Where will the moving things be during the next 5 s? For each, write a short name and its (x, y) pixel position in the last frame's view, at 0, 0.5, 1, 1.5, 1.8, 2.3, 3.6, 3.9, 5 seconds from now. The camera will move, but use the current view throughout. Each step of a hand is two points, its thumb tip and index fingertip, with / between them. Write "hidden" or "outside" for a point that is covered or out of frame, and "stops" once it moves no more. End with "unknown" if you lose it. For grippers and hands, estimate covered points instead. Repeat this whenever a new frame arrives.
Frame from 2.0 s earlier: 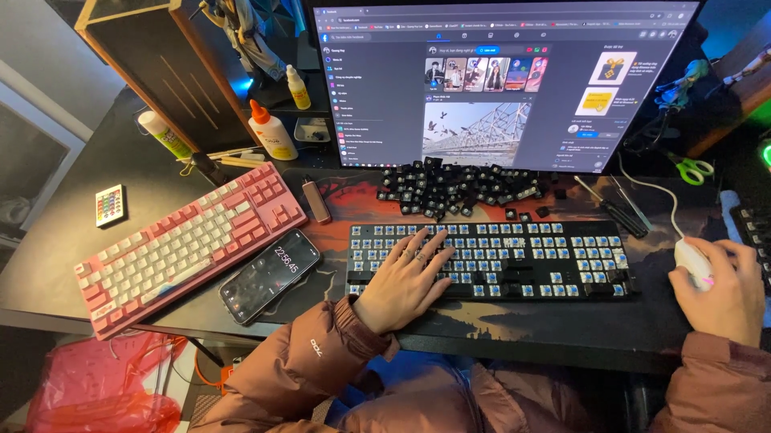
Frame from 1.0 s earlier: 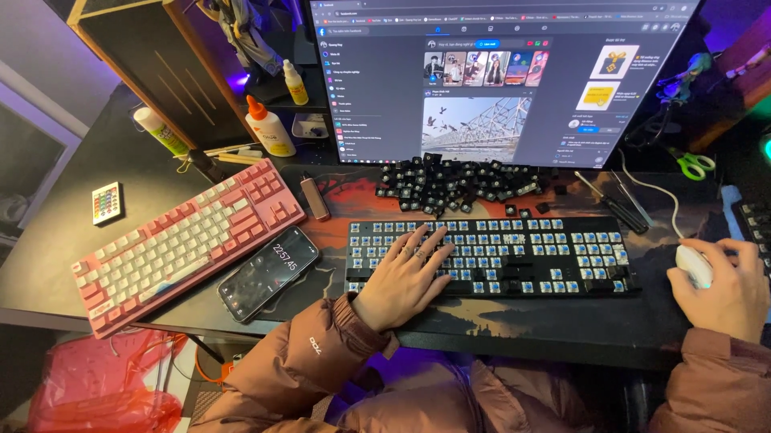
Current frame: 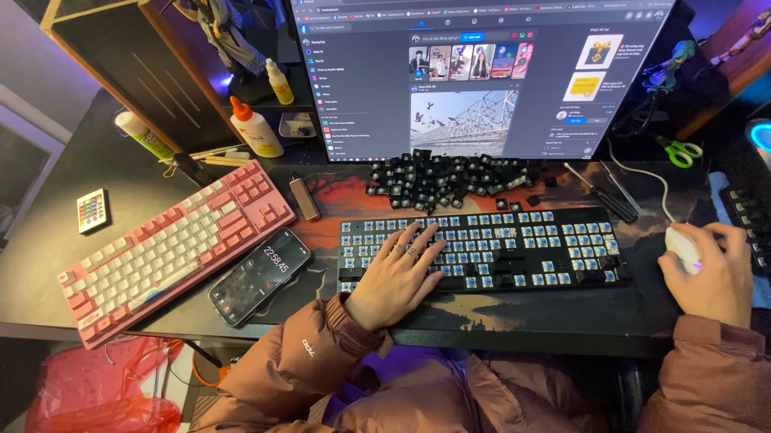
right hand: (675, 255)/(675, 231) (683, 251)/(685, 228) (669, 254)/(669, 229) (670, 257)/(670, 233) (669, 258)/(669, 234) (669, 258)/(669, 234) (673, 255)/(674, 234) (681, 249)/(685, 225) (684, 251)/(690, 220)

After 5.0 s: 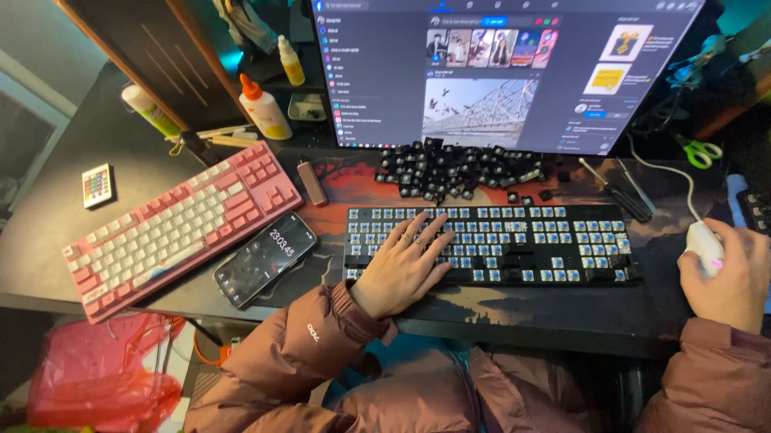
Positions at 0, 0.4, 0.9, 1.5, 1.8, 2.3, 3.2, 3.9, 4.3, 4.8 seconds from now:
black keycap: hidden hidden hidden (397, 191) (396, 205) (393, 207) (396, 208) stops
left hand: (450, 267)/(453, 232) (438, 246)/(436, 218) (361, 176)/(377, 171) (390, 201)/(400, 184) (400, 213)/(392, 198) (391, 211)/(391, 205) (395, 214)/(389, 205) stops

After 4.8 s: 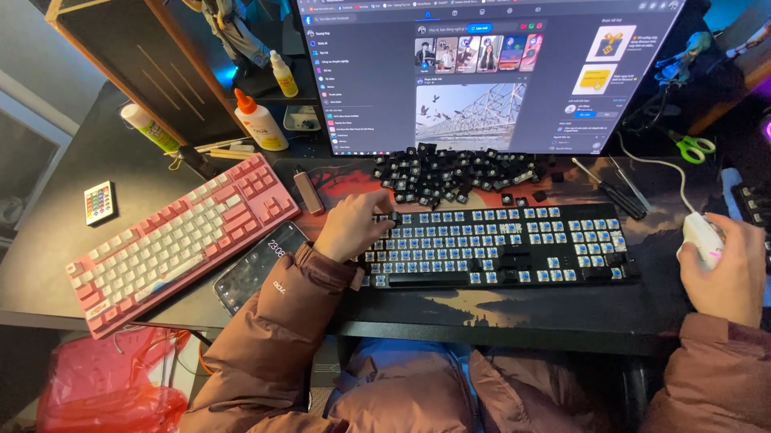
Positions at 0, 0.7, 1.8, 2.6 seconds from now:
right hand: (695, 247)/(710, 215) (693, 243)/(711, 216) (688, 251)/(705, 219) (686, 248)/(687, 223)

